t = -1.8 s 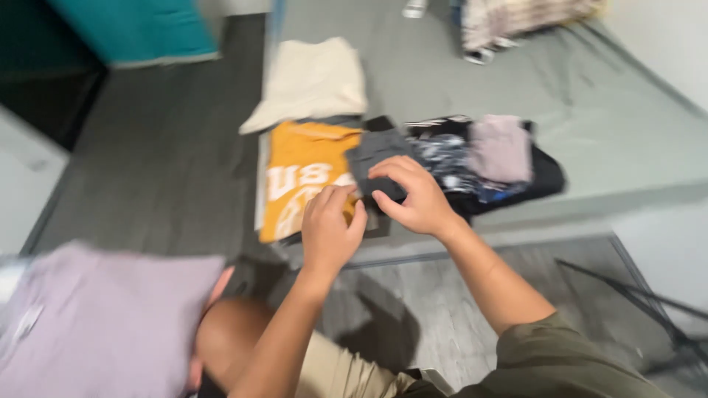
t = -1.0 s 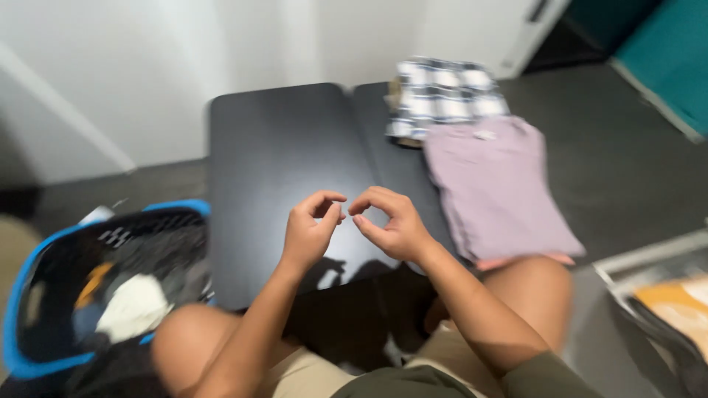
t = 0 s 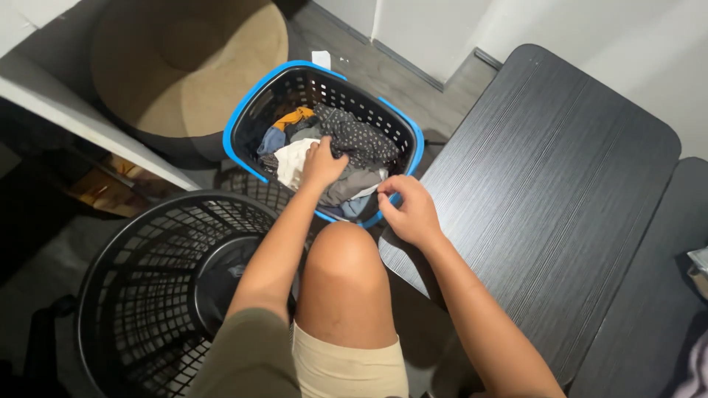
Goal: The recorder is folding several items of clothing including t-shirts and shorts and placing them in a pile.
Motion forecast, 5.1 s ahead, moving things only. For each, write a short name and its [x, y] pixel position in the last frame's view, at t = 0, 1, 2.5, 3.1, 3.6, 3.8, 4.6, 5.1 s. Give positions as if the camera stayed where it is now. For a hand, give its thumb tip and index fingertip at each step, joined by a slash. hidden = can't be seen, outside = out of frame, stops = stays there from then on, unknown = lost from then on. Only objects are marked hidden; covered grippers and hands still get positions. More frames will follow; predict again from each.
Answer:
black patterned boxer shorts with checkered waistband: [356, 136] [431, 140] [535, 294] [524, 363] [544, 348] [543, 342] [537, 316] [510, 279]
left hand: [343, 158]/[331, 140] [409, 153]/[397, 148] [486, 305]/[496, 281] [514, 310]/[502, 295] [527, 290]/[516, 285] [521, 275]/[521, 266] [491, 218]/[511, 220] [488, 216]/[477, 189]
right hand: [381, 198]/[383, 190] [400, 159]/[453, 131] [553, 306]/[560, 299] [571, 362]/[580, 358] [579, 340]/[590, 333] [597, 346]/[605, 349] [660, 303]/[661, 307] [586, 288]/[614, 302]

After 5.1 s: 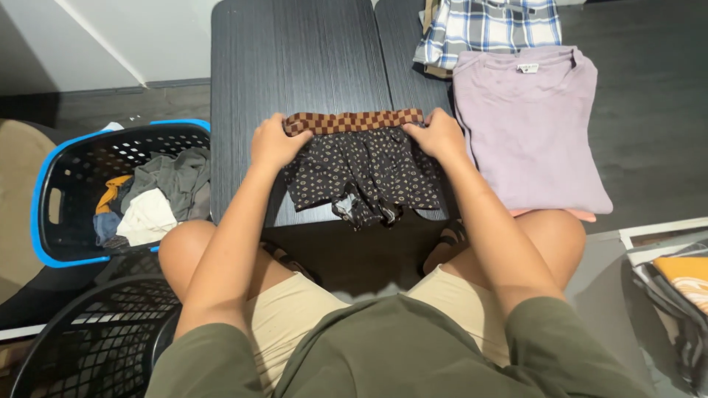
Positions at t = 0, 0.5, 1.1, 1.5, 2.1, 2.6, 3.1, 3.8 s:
black patterned boxer shorts with checkered waistband: [360, 164] [362, 153] [354, 151] [357, 164] [348, 155] [347, 144] [348, 144] [330, 158]
left hand: [306, 131]/[284, 117] [315, 134]/[301, 121] [294, 200]/[292, 188] [345, 193]/[327, 136] [324, 155]/[310, 108] [320, 128]/[306, 90] [289, 97]/[275, 106] [302, 91]/[314, 106]
right hand: [408, 128]/[431, 123] [425, 127]/[443, 114] [432, 152]/[437, 139] [385, 186]/[405, 145] [389, 142]/[392, 112] [374, 124]/[384, 85] [397, 98]/[407, 102] [314, 109]/[313, 108]

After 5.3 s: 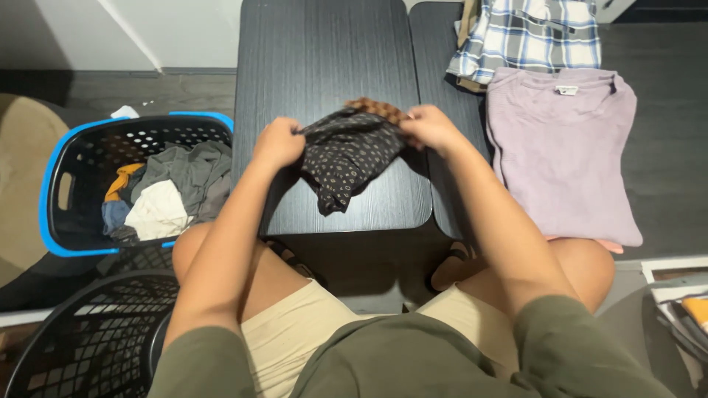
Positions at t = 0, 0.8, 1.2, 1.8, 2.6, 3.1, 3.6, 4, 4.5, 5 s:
black patterned boxer shorts with checkered waistband: [350, 151] [383, 154] [377, 146] [380, 142] [379, 155] [379, 166] [379, 174] [392, 183] stops
left hand: [298, 138]/[301, 134] [344, 136]/[332, 137] [332, 121]/[316, 121] [322, 169]/[319, 174] [337, 199]/[347, 185] [345, 190]/[344, 181] [351, 226]/[350, 197] [350, 224]/[354, 189] [323, 225]/[338, 203] [355, 202]/[347, 195]
right hand: [402, 127]/[402, 130] [419, 127]/[426, 126] [419, 121]/[438, 114] [434, 158]/[441, 145] [428, 187]/[425, 168] [433, 179]/[434, 173] [430, 186]/[433, 182] [435, 196]/[442, 185] [436, 219]/[429, 192] [437, 216]/[430, 192]

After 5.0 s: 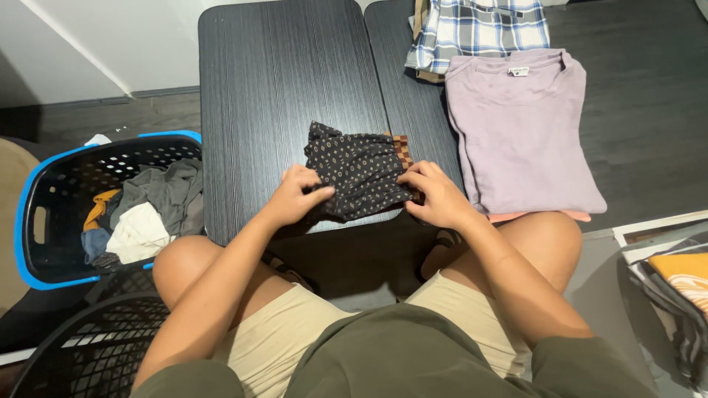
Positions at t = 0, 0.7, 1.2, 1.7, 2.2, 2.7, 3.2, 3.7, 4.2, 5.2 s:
black patterned boxer shorts with checkered waistband: [360, 171] [356, 172] [354, 155] [350, 143] [355, 141] [351, 147] [356, 138] [364, 142] [367, 141] [353, 142]
left hand: [330, 198]/[321, 191] [331, 224]/[335, 203] [313, 150]/[313, 144] [312, 119]/[301, 106] [357, 172]/[360, 135] [357, 175]/[354, 133] [360, 178]/[355, 133] [365, 172]/[359, 128] [365, 170]/[359, 128] [332, 129]/[340, 137]
right hand: [410, 204]/[400, 181] [410, 197]/[406, 182] [401, 142]/[401, 136] [397, 126]/[413, 122] [388, 147]/[405, 149] [382, 177]/[383, 168] [410, 137]/[398, 137] [412, 111]/[420, 124] [404, 127]/[411, 134] [335, 170]/[333, 139]

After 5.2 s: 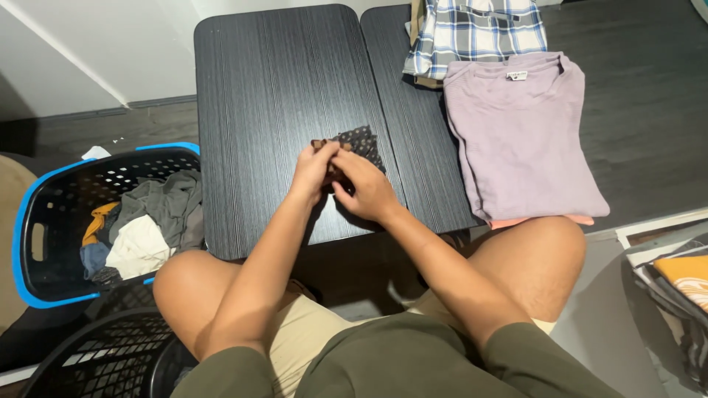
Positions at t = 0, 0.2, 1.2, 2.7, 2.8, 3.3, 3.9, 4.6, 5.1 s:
black patterned boxer shorts with checkered waistband: [354, 153] [348, 155] [369, 143] [368, 162] [366, 165] [377, 159] [501, 219] outside outside
left hand: [332, 140]/[341, 147] [334, 146]/[324, 142] [361, 127]/[362, 110] [375, 171]/[379, 156] [357, 159]/[360, 158] [352, 150]/[365, 137] [509, 189]/[513, 192] outside outside
right hand: [337, 182]/[335, 151] [351, 178]/[346, 151] [376, 132]/[380, 119] [377, 137]/[375, 153] [378, 137]/[383, 160] [397, 143]/[383, 153] [530, 206]/[510, 204] outside outside

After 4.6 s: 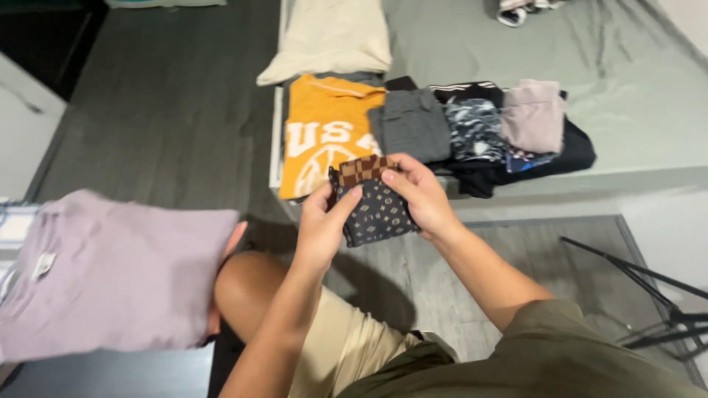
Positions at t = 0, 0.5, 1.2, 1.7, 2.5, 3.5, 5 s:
black patterned boxer shorts with checkered waistband: [374, 201] [420, 109] [410, 103] [394, 121] hidden hidden hidden
left hand: [357, 191]/[361, 182] [401, 90]/[400, 98] [407, 106]/[392, 77] [387, 138]/[372, 102] outside outside outside
right hand: [387, 173]/[376, 166] [431, 79]/[438, 64] [426, 112]/[411, 89] [405, 121]/[397, 99] outside outside outside/[86, 387]

